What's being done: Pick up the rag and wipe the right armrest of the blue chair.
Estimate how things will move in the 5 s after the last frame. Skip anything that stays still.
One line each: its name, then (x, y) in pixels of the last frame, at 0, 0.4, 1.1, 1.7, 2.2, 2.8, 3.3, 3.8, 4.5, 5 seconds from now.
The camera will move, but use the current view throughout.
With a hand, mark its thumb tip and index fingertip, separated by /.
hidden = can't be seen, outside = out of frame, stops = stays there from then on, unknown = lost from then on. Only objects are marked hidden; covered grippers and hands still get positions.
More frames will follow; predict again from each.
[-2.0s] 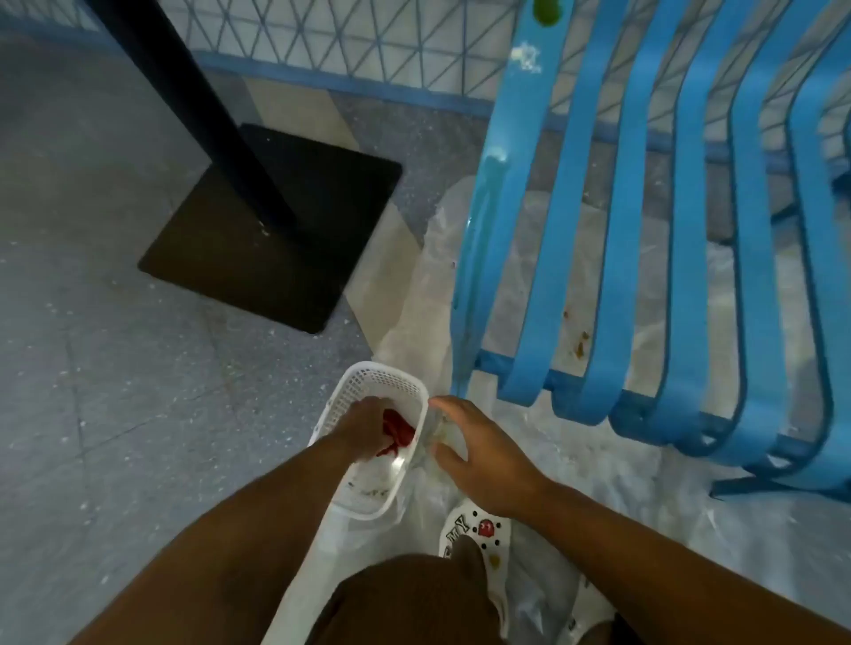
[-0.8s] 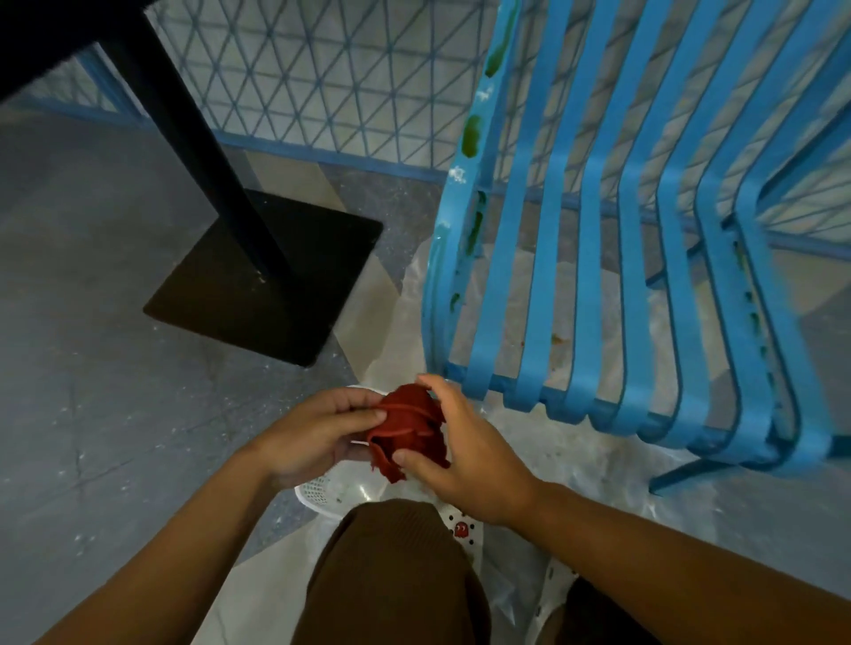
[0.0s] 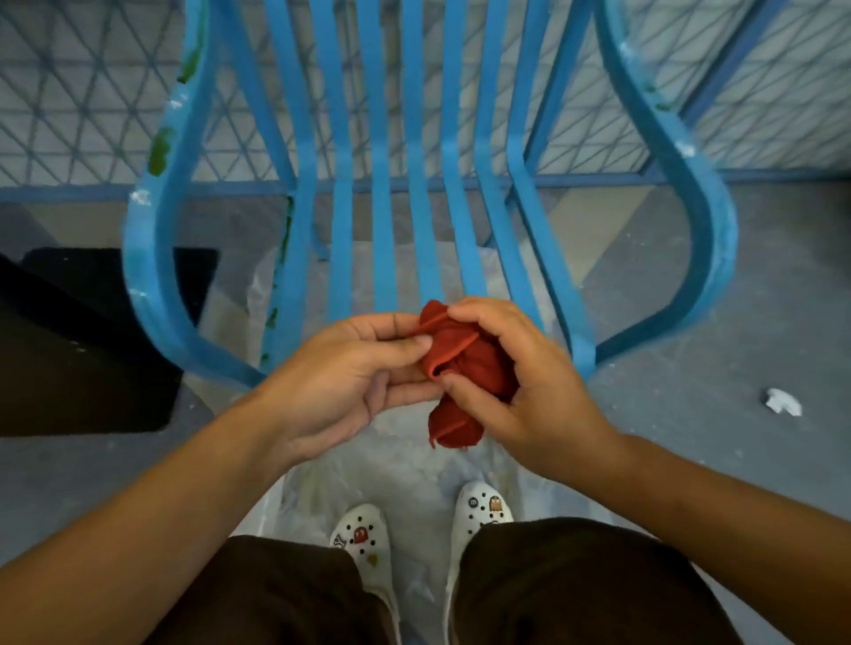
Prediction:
red rag: (465, 368) (675, 420) (803, 262) (734, 299) (742, 245) (739, 350) (734, 320) (726, 361) (688, 376) (674, 371)
left hand: (429, 344)/(453, 331) (574, 379)/(588, 357) (691, 206)/(708, 221) (674, 196)/(700, 210) (695, 180)/(710, 210) (725, 221)/(719, 234) (714, 232)/(717, 261) (716, 245)/(711, 264) (716, 248)/(712, 267) (712, 262)/(706, 279)
right hand: (442, 377)/(447, 305) (654, 403)/(663, 346) (799, 226)/(805, 190) (734, 264)/(726, 242) (739, 202)/(726, 187) (719, 316)/(719, 297) (737, 271)/(736, 287) (715, 333)/(718, 312) (671, 345)/(679, 341) (674, 340)/(677, 346)

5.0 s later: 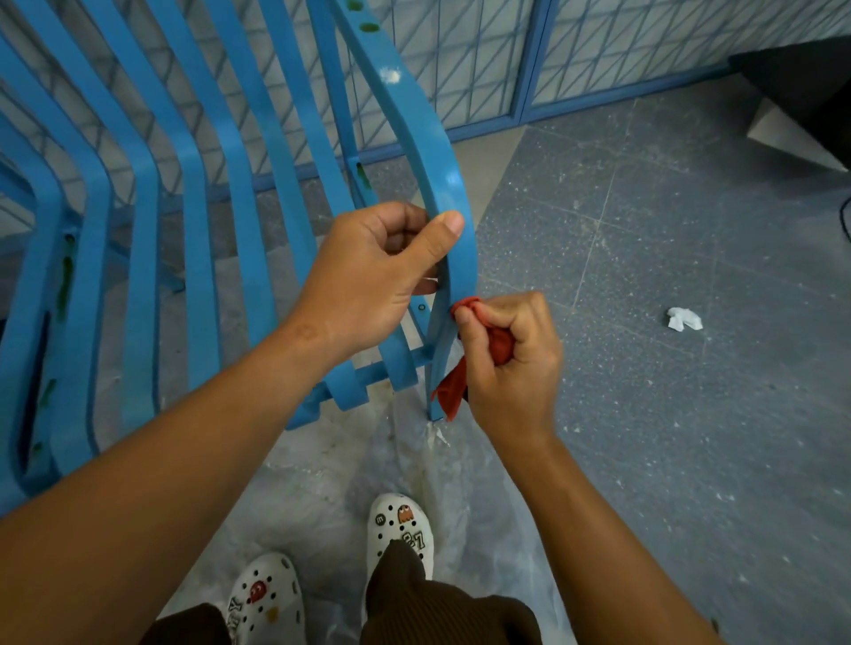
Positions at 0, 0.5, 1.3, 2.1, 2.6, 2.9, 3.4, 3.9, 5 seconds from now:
red rag: (476, 351) (486, 296) (465, 153) (466, 216) (472, 260) (479, 330) (456, 374) (467, 365) (452, 392)
left hand: (453, 217)/(453, 240) (407, 189)/(457, 241) (341, 84)/(436, 165) (367, 144)/(450, 218) (376, 178)/(448, 247) (450, 254)/(446, 285) (446, 282)/(460, 280) (456, 312)/(448, 313) (455, 311)/(426, 324)
right hand: (469, 314)/(475, 321) (470, 255)/(476, 248) (391, 61)/(400, 85) (432, 155)/(433, 152) (451, 209)/(452, 199) (466, 292)/(471, 283) (446, 345)/(451, 342) (453, 331)/(459, 328) (442, 364)/(447, 365)

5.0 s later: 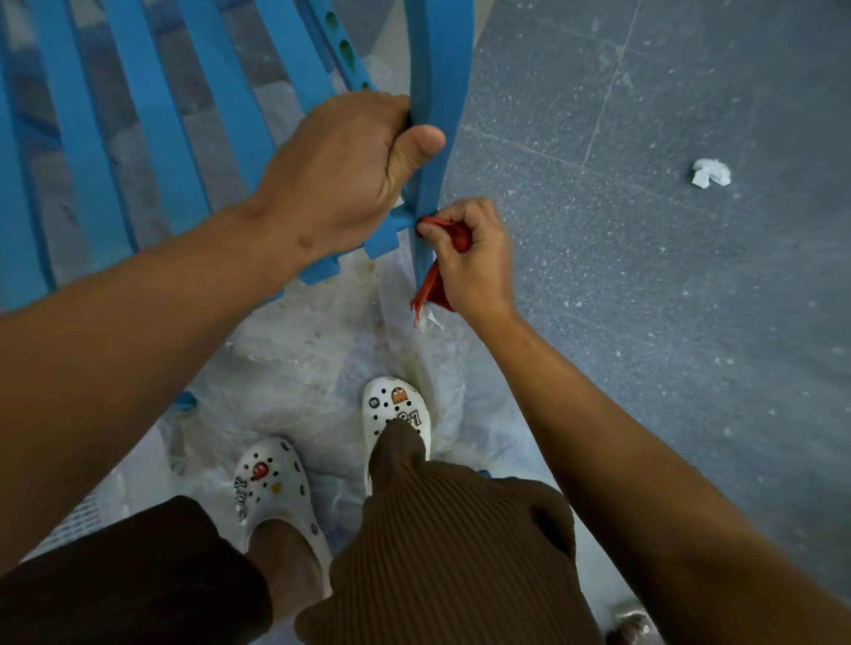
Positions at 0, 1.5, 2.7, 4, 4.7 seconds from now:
red rag: (443, 259) (443, 278) (445, 281) (443, 300) (440, 303)
left hand: (440, 119)/(402, 157) (442, 127)/(410, 150) (411, 241)/(402, 237) (420, 252)/(414, 238) (417, 258)/(414, 254)
right hand: (429, 226)/(435, 227) (421, 252)/(436, 245) (421, 262)/(433, 253) (422, 277)/(434, 272) (421, 284)/(434, 276)

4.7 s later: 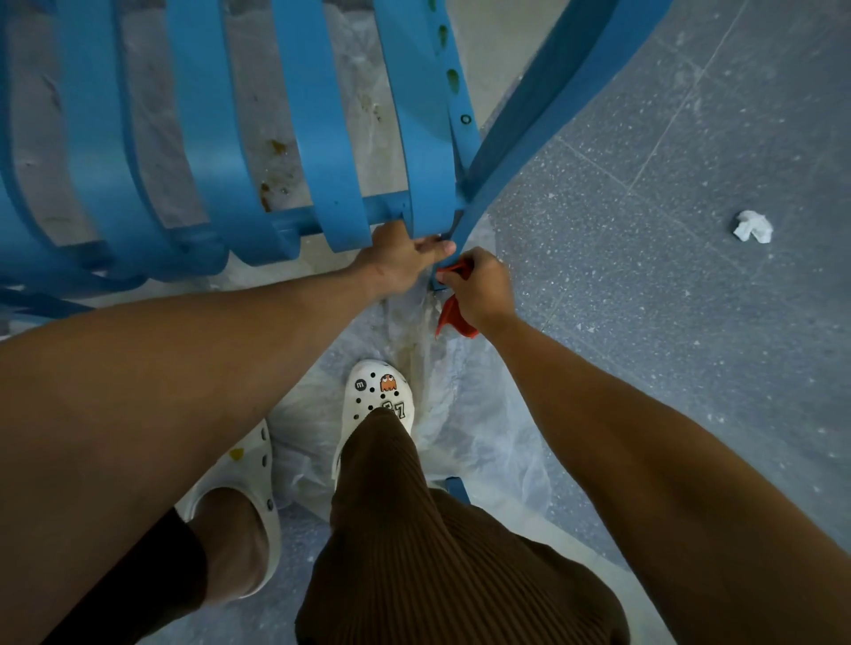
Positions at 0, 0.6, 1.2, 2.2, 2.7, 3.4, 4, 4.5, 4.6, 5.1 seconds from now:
red rag: (456, 298) (454, 301) (616, 242) (364, 326) (338, 315) (453, 271) (458, 273) (445, 302) (434, 310) (437, 290)
left hand: (448, 246)/(443, 240) (446, 238)/(440, 231) (454, 311)/(457, 270) (246, 162)/(286, 105) (283, 191)/(313, 108) (300, 214)/(320, 158) (321, 212)/(335, 147) (393, 301)/(399, 255) (411, 307)/(416, 254) (420, 295)/(430, 216)
right hand: (441, 273)/(456, 268) (445, 271)/(457, 267) (632, 179)/(670, 123) (353, 276)/(366, 265) (356, 250)/(346, 258) (459, 211)/(476, 184) (455, 230)/(467, 199) (455, 263)/(452, 229) (457, 278)/(438, 237) (450, 296)/(444, 222)

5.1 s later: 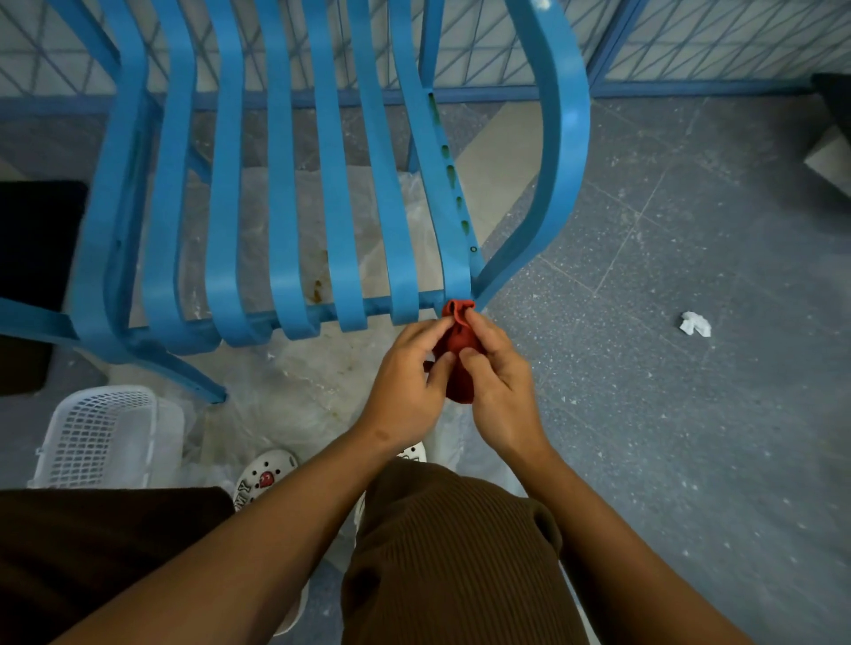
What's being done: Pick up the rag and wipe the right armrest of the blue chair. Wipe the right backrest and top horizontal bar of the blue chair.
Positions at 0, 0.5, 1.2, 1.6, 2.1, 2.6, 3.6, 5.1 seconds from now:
red rag: (459, 348) (499, 284) (559, 144) (556, 116) (550, 63) (558, 108) (537, 43) (533, 34)
left hand: (449, 351)/(456, 305) (452, 284)/(493, 238) (483, 34)/(494, 32) outside/(530, 26) outside outside outside outside
right hand: (467, 352)/(463, 309) (489, 282)/(509, 226) (570, 116)/(583, 59) (565, 75)/(571, 38) outside (568, 32)/(545, 28) outside outside/(511, 12)

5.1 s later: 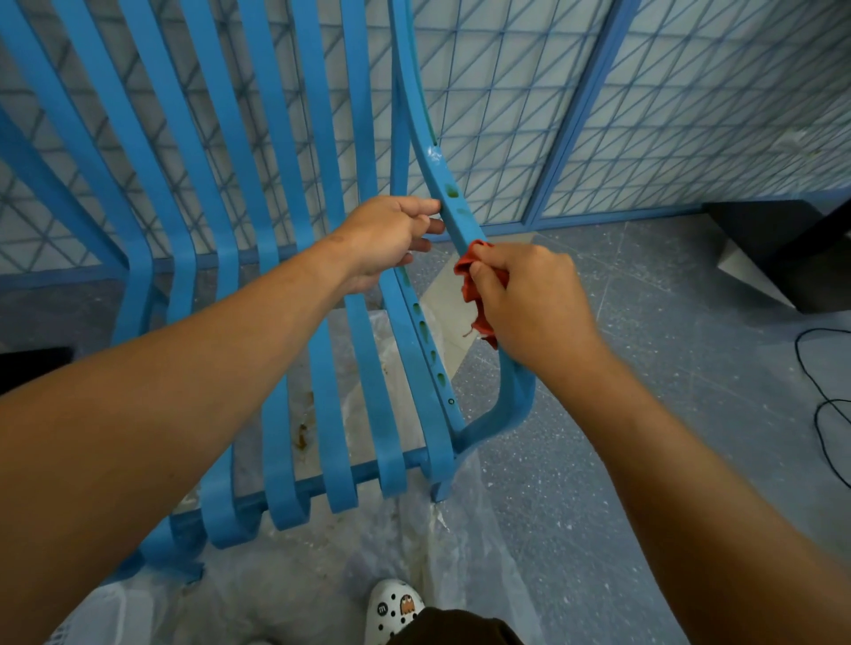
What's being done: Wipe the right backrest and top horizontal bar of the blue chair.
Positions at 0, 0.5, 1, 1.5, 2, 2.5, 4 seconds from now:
red rag: (479, 287) (454, 245) (477, 262) (476, 247) (458, 206) (463, 223) (456, 203)
left hand: (424, 224)/(440, 207) (425, 190)/(443, 208) (426, 182)/(436, 198) (427, 190)/(446, 194) (414, 167)/(432, 177) (405, 148)/(436, 172) (402, 151)/(425, 179)
right hand: (479, 253)/(460, 272) (457, 198)/(443, 207) (473, 236)/(462, 223) (473, 233)/(472, 228) (455, 179)/(451, 197) (460, 201)/(462, 220) (452, 185)/(454, 199)

